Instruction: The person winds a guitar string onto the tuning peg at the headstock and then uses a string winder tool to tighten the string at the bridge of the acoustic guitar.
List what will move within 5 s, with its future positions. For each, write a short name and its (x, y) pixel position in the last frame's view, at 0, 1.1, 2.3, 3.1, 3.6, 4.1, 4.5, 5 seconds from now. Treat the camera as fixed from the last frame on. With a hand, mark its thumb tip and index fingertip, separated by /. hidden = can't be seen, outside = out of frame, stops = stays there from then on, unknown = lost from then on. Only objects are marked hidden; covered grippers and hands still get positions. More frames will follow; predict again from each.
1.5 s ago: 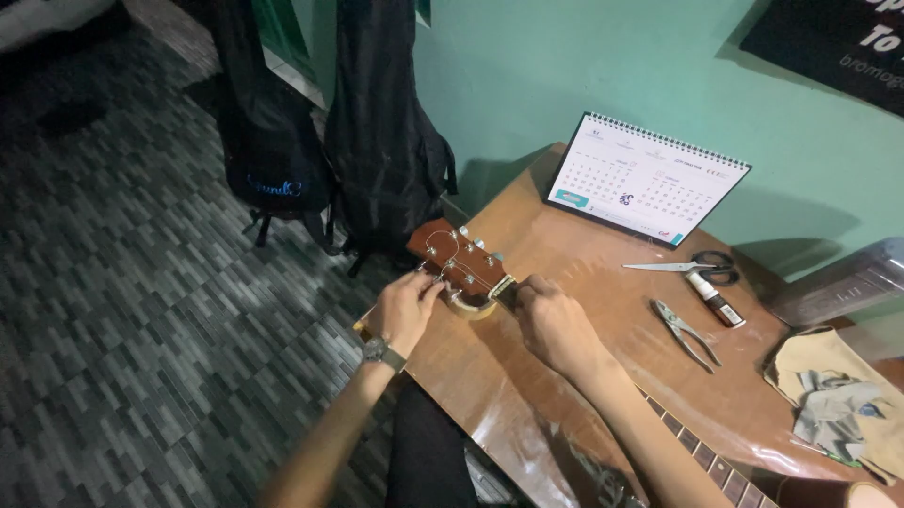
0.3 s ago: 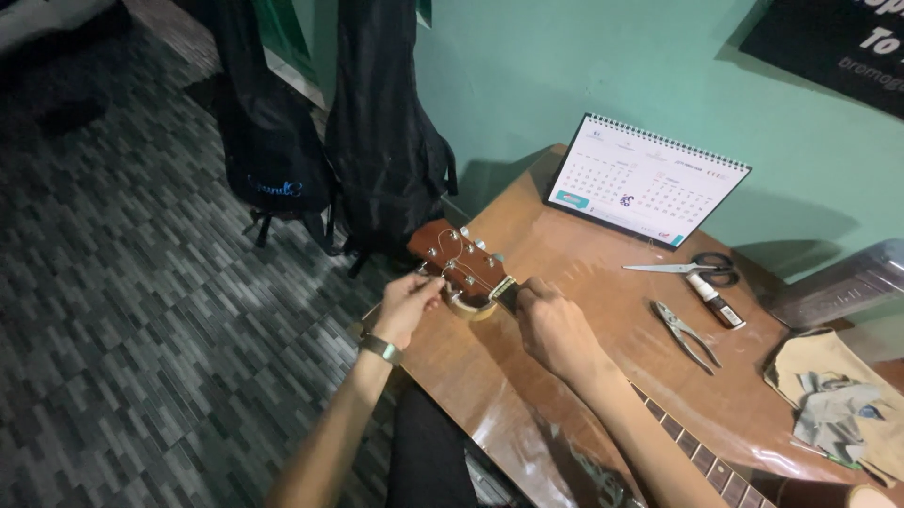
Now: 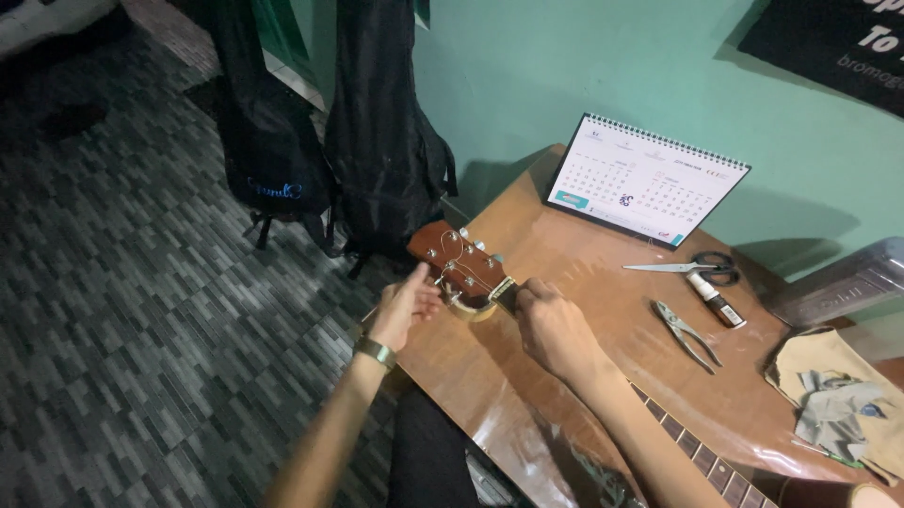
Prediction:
thin metal guitar string: (473, 274) (473, 273) (466, 273) (458, 267) stops
left hand: (427, 269)/(435, 287) (432, 274)/(433, 287) (435, 262)/(440, 254) (446, 260)/(458, 255) (453, 261)/(454, 257) (449, 252)/(445, 251) stops
right hand: (522, 315)/(524, 314) (521, 313)/(524, 314) (498, 271)/(491, 264) (470, 274)/(482, 276) (479, 282)/(479, 278) (465, 269)/(460, 267) (467, 265)/(464, 262) (460, 261)/(459, 261)

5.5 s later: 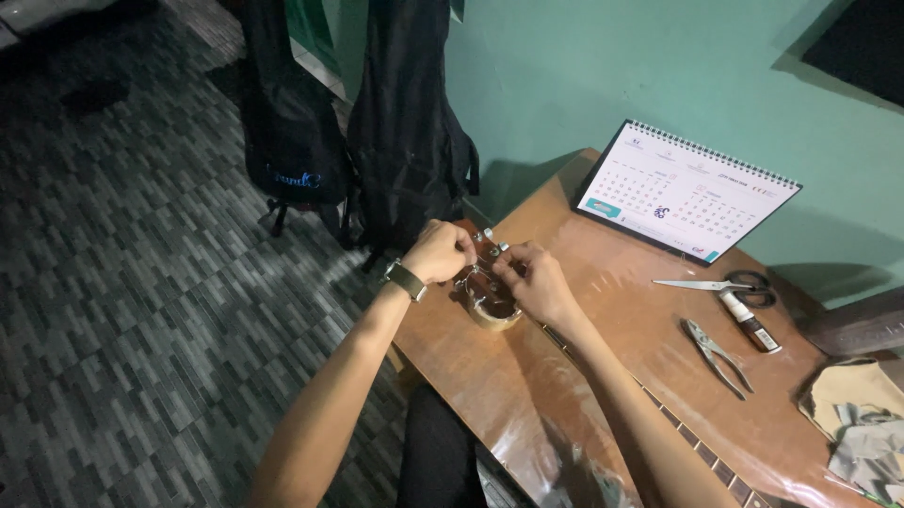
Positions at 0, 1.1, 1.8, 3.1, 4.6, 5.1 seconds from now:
left hand: (474, 263)/(475, 264) (472, 269)/(468, 266) (462, 266)/(464, 266) (467, 266)/(463, 263) (472, 260)/(466, 250) (467, 252)/(460, 249)
right hand: (496, 269)/(496, 266) (495, 282)/(491, 280) (483, 270)/(487, 275) (489, 287)/(489, 286) (482, 280)/(488, 279) (483, 280)/(484, 276)

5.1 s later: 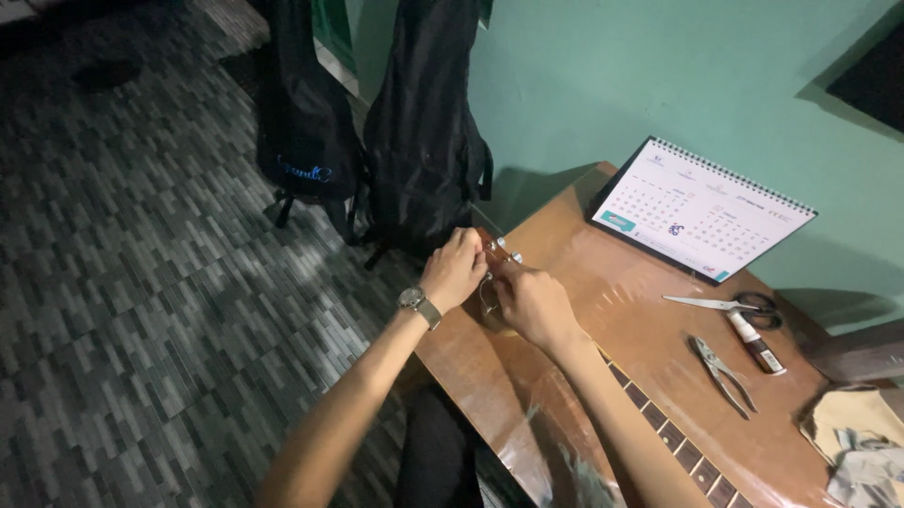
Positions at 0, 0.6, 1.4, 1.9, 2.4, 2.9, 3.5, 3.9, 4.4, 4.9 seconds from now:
thin metal guitar string: (492, 275) (499, 254) (697, 351) (795, 443) outside hidden hidden hidden hidden hidden
chrome tuning peg: hidden hidden (522, 317) (522, 317) (522, 317) (522, 317) (522, 317) (498, 315) stops
left hand: (482, 257)/(475, 253) (470, 234)/(473, 225) (554, 184)/(544, 189) (703, 316)/(676, 288) outside/(832, 506) (618, 485)/(627, 481) (507, 396)/(502, 385) (500, 321)/(496, 313) (489, 311)/(492, 322) (502, 327)/(484, 315)
right hand: (498, 285)/(499, 281) (517, 295)/(512, 280) outside outside outside outside outside (581, 387)/(578, 347) (577, 367)/(581, 350) (580, 392)/(592, 362)

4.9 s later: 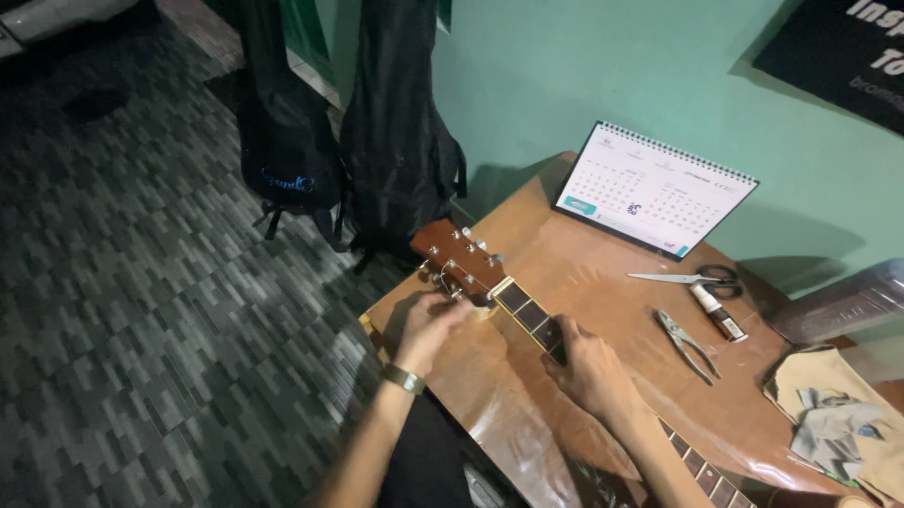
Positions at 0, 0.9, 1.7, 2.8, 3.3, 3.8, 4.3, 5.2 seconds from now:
chrome tuning peg: (456, 295) (458, 290) (461, 293) (469, 283) (469, 283) (473, 285) stops
left hand: (468, 306)/(453, 297) (502, 307)/(455, 287) (457, 299)/(452, 291) (511, 299)/(431, 269) (507, 295)/(433, 269) (499, 301)/(433, 271) (471, 283)/(477, 291) (481, 287)/(477, 286)
right hand: (546, 362)/(556, 333) (556, 360)/(563, 331) (554, 365)/(563, 326) (600, 398)/(625, 366) (601, 398)/(626, 368) (603, 402)/(629, 371) (639, 424)/(653, 388) (648, 421)/(655, 392)

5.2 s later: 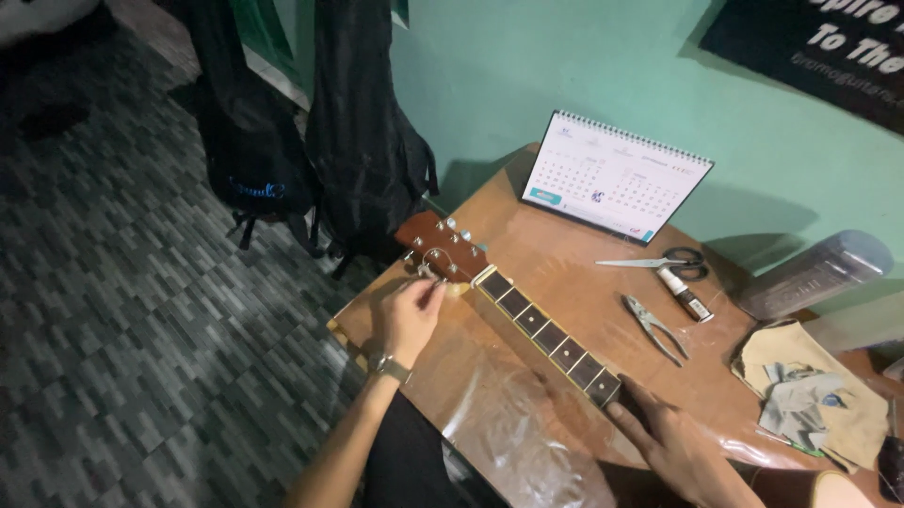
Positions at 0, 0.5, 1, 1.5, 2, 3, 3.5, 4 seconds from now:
right hand: (613, 408)/(620, 379) (608, 413)/(621, 373) (610, 412)/(622, 376) (608, 415)/(618, 382) (619, 404)/(616, 389) (585, 386)/(592, 387) (570, 385)/(594, 379) (573, 384)/(591, 378)

